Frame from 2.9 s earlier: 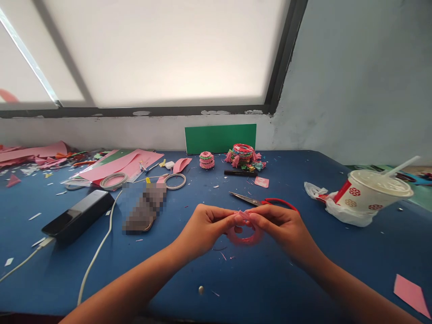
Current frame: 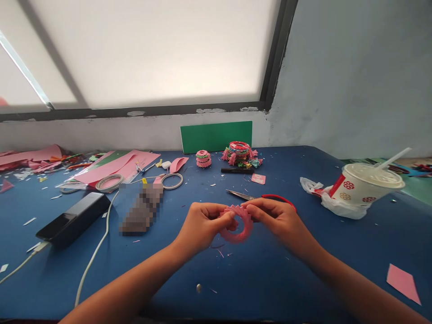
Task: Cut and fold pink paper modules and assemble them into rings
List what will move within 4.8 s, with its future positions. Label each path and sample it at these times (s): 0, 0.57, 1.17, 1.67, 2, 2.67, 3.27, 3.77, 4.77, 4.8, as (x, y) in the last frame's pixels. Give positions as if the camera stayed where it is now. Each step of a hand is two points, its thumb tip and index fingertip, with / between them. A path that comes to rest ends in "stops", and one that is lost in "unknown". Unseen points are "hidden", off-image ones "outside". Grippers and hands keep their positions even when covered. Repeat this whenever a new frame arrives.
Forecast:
pink paper ring: (236, 224) (240, 237) (241, 235) (240, 239) (239, 233) (241, 248) (241, 239) (235, 218) (228, 192) (227, 191)
left hand: (238, 215)/(241, 219) (245, 229)/(244, 231) (241, 218)/(248, 229) (243, 222)/(248, 236) (244, 222)/(246, 232) (248, 235)/(250, 251) (246, 228)/(250, 237) (237, 210)/(242, 218) (213, 183)/(213, 181) (211, 179)/(210, 176)
right hand: (246, 210)/(239, 209) (241, 217)/(236, 220) (244, 216)/(237, 213) (241, 220)/(235, 220) (243, 214)/(237, 213) (239, 225)/(235, 229) (244, 218)/(238, 224) (243, 213)/(237, 208) (233, 197)/(234, 198) (232, 195)/(233, 195)

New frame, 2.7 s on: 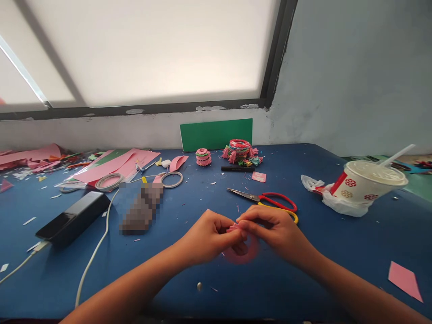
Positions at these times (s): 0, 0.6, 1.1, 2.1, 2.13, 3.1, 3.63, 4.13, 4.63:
pink paper ring: (241, 247) (241, 238) (235, 217) (228, 190) (227, 190) (217, 164) (212, 158) (207, 155) (202, 159)
small pink and green paper ring stack: (203, 152) (203, 152) (203, 152) (203, 152) (203, 152) (199, 154) (197, 154) (192, 147) (194, 151)
left hand: (249, 234)/(251, 250) (246, 227)/(250, 236) (237, 209)/(243, 217) (213, 181)/(213, 180) (211, 178)/(210, 175) unknown
right hand: (240, 224)/(235, 228) (244, 217)/(238, 223) (244, 211)/(237, 206) (233, 196)/(234, 196) (232, 193)/(234, 193) (221, 162)/(220, 159) (216, 157)/(216, 154) (211, 152)/(211, 152) (204, 155)/(204, 156)

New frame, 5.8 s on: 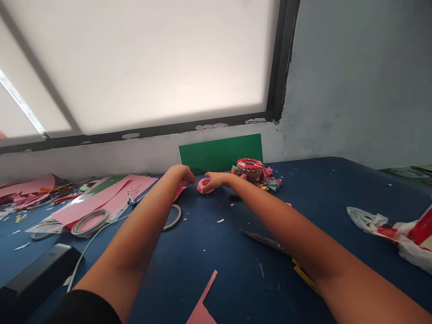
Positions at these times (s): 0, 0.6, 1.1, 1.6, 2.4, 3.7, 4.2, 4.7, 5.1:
stack of pink paper rings: (206, 188) (203, 188) (219, 172) outside outside hidden hidden hidden hidden
small pink and green paper ring stack: (186, 182) (185, 188) (188, 194) stops
left hand: (196, 186)/(192, 185) (194, 193)/(190, 190) (208, 168)/(203, 167) unknown
right hand: (204, 185)/(204, 180) (199, 188)/(200, 186) (212, 185)/(209, 159) outside/(243, 291) outside/(255, 320) unknown

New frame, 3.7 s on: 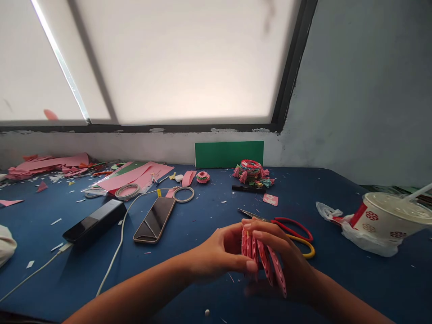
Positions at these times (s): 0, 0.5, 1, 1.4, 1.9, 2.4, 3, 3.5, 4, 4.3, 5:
pink paper ring: hidden hidden hidden hidden hidden hidden (292, 258) (307, 218) (251, 225) (263, 243) (263, 243)
stack of pink paper rings: (260, 255) (259, 252) (257, 250) (258, 251) (257, 249) (258, 253) (250, 248) (243, 240) (236, 255) (237, 255) (240, 251)
pink paper ring: hidden hidden hidden hidden hidden hidden (267, 253) (275, 219) hidden hidden hidden
left hand: (261, 269)/(271, 236) (257, 259)/(267, 238) (248, 236)/(264, 240) (249, 240)/(266, 243) (250, 240)/(264, 238) (249, 242)/(265, 240) (247, 244)/(265, 236) (238, 230)/(257, 228) (221, 243)/(263, 243) (225, 247)/(264, 243) (242, 258)/(262, 243)
right hand: (252, 294)/(255, 235) (252, 308)/(254, 225) (246, 293)/(250, 221) (250, 302)/(248, 223) (243, 299)/(246, 217) (248, 304)/(249, 225) (259, 308)/(261, 222) (278, 213)/(277, 195) (244, 241)/(233, 227) (247, 243)/(241, 208) (248, 280)/(246, 247)

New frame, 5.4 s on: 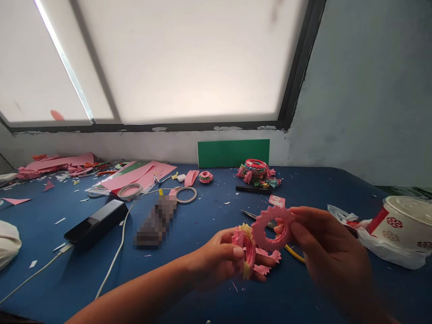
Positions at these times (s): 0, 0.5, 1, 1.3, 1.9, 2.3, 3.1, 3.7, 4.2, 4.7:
pink paper ring: (269, 255) (269, 255) (269, 255) (269, 255) (269, 255) (269, 255) (265, 251) (259, 226) (255, 246) (255, 248)
stack of pink paper rings: (244, 251) (243, 250) (249, 255) (251, 257) (248, 252) (247, 251) (232, 226) (232, 224) (244, 243) (248, 248)
pink paper ring: (273, 229) (257, 243) (256, 259) hidden hidden hidden hidden hidden hidden hidden
left hand: (244, 253)/(267, 238) (244, 248)/(270, 236) (245, 255)/(271, 247) (247, 256)/(274, 250) (244, 241)/(271, 246) (242, 236)/(272, 241) (227, 216)/(250, 212) (230, 216)/(247, 211) (248, 244)/(261, 236) (246, 241)/(267, 237)
right hand: (291, 224)/(288, 215) (269, 235)/(268, 233) (268, 241)/(259, 239) (266, 242)/(257, 239) (257, 263)/(250, 237) (255, 265)/(245, 238) (260, 242)/(253, 235) (257, 241)/(252, 212) (254, 270)/(249, 228) (253, 275)/(246, 229)

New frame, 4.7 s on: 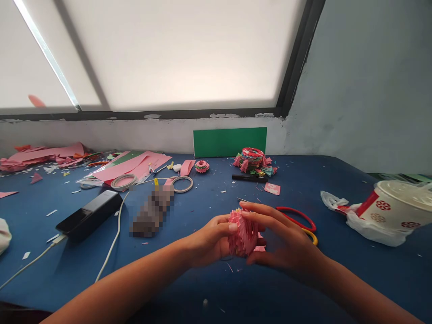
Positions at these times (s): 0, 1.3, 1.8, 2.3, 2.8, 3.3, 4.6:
stack of pink paper rings: (242, 233) (243, 234) (243, 233) (234, 218) (236, 219) (239, 223) (234, 225)
pink paper ring: (259, 248) (259, 248) (259, 248) (251, 243) (265, 197) (248, 221) hidden
left hand: (240, 226)/(262, 222) (242, 231)/(260, 226) (242, 231)/(259, 223) (232, 212)/(248, 205) (236, 219)/(248, 207) (241, 227)/(253, 214) (240, 228)/(247, 207)
right hand: (247, 258)/(241, 215) (249, 252)/(243, 222) (248, 262)/(243, 222) (252, 257)/(238, 229) (277, 206)/(278, 200) (254, 245)/(249, 247) (249, 248)/(241, 245)

